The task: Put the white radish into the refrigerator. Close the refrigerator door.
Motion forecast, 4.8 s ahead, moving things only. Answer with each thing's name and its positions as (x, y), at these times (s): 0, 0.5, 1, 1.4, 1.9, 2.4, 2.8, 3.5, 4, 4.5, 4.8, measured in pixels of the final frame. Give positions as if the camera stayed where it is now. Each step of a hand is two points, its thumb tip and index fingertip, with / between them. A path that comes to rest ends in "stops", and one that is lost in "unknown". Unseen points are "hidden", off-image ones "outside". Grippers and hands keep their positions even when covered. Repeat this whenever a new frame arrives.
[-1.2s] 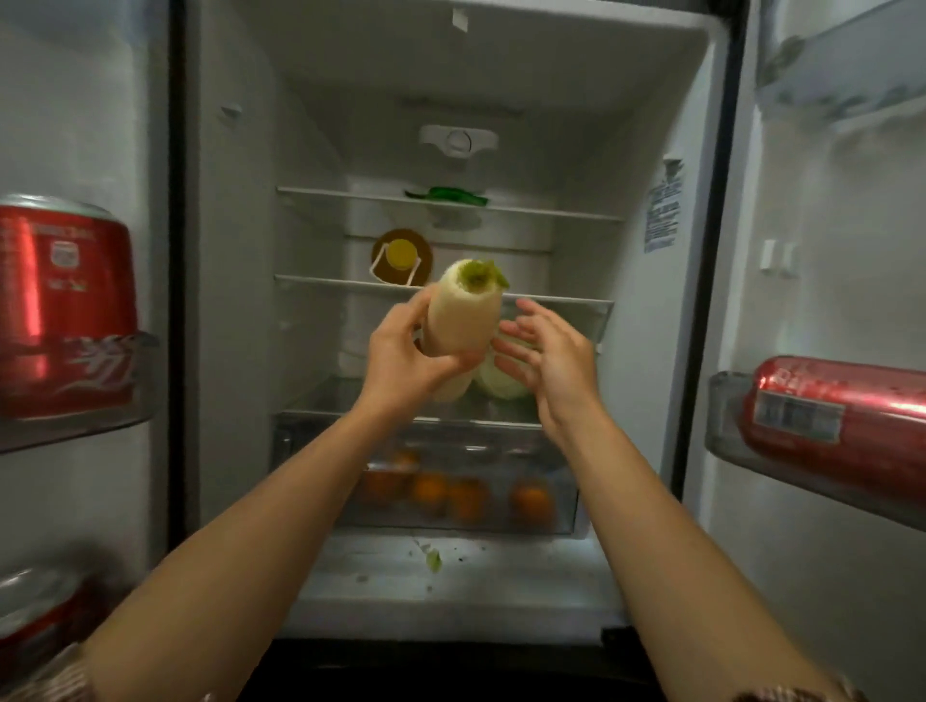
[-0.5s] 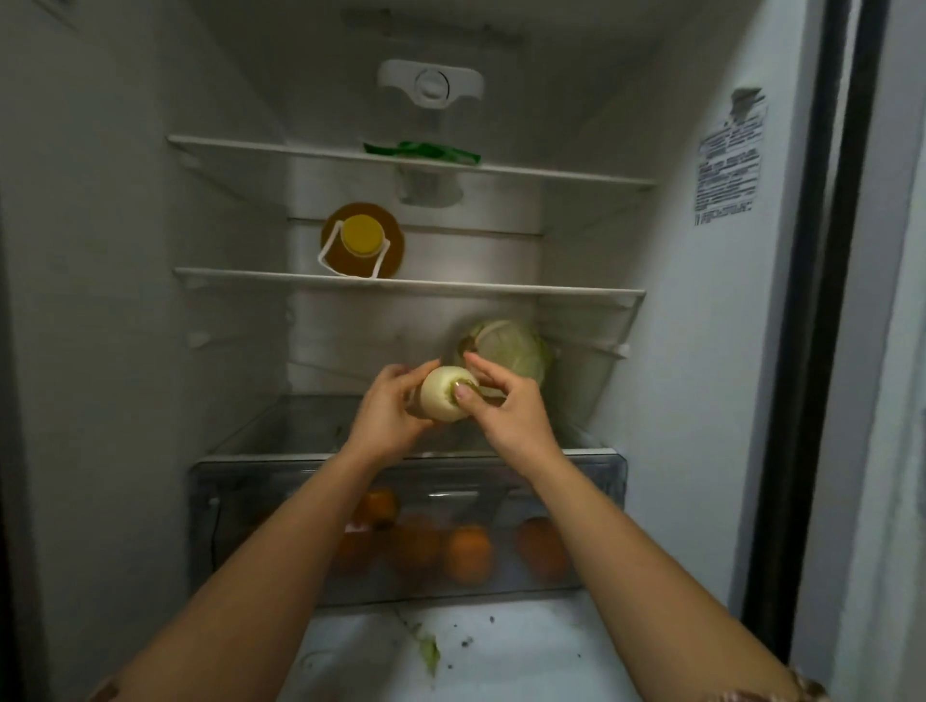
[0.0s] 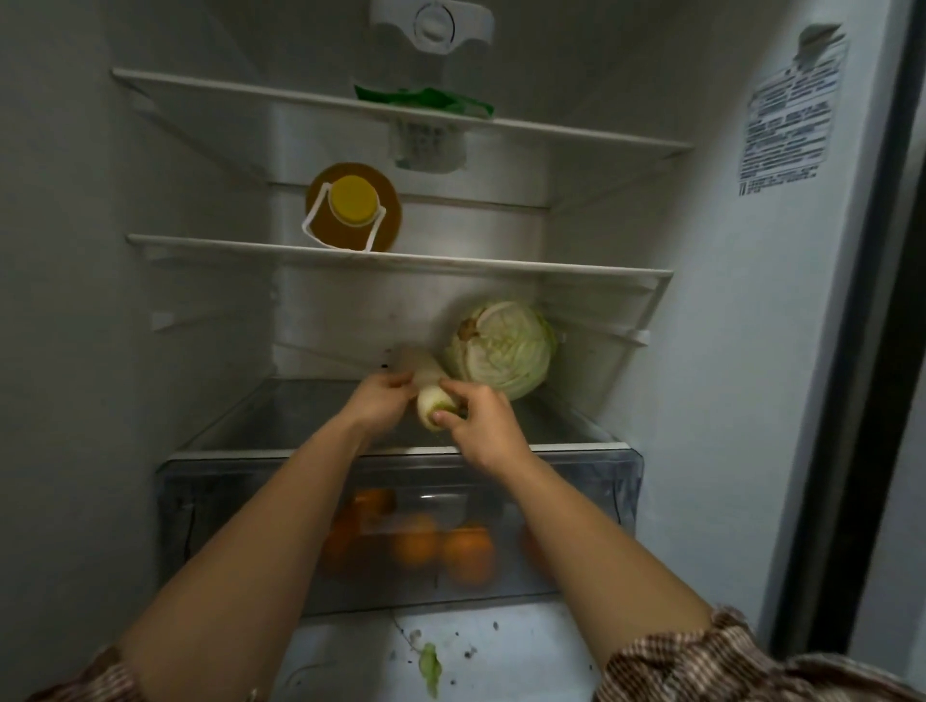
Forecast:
white radish: (430, 391) (430, 387) (450, 441) (450, 441) (450, 441) (450, 441) (450, 441) (450, 441) hidden hidden hidden
refrigerator door with blue-green label: outside outside outside outside outside outside outside (758, 296) (710, 298) (734, 294) (758, 307)
left hand: (417, 385)/(417, 376) (417, 389)/(416, 379) (419, 532)/(424, 477) unknown
right hand: (430, 411)/(440, 377) (450, 418)/(461, 380) (549, 592)/(554, 514) unknown

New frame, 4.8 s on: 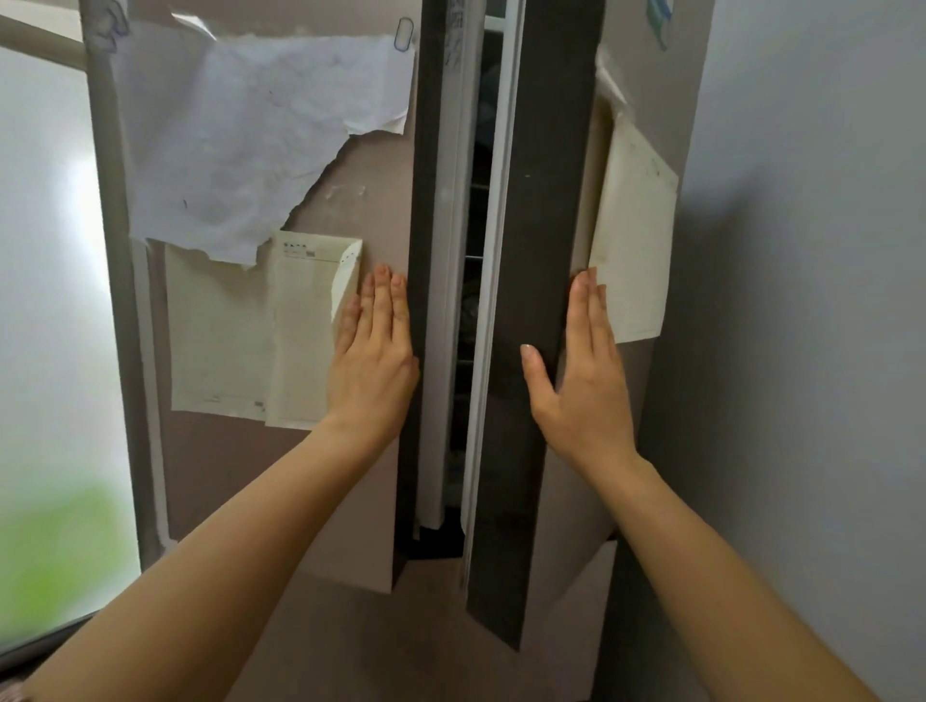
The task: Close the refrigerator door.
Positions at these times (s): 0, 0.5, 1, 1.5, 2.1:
refrigerator door with torn white paper: (275, 268) (274, 265) (274, 251) (275, 246) (281, 257)
refrigerator door with blue-green label: (593, 282) (590, 292) (588, 289) (562, 278) (563, 269)
left hand: (397, 351)/(386, 274) (395, 354)/(388, 278) (423, 336)/(415, 268) (409, 327)/(430, 266) (402, 362)/(384, 302)
right hand: (528, 345)/(584, 276) (567, 353)/(622, 289) (575, 356)/(634, 290) (483, 350)/(524, 288) (458, 341)/(462, 292)

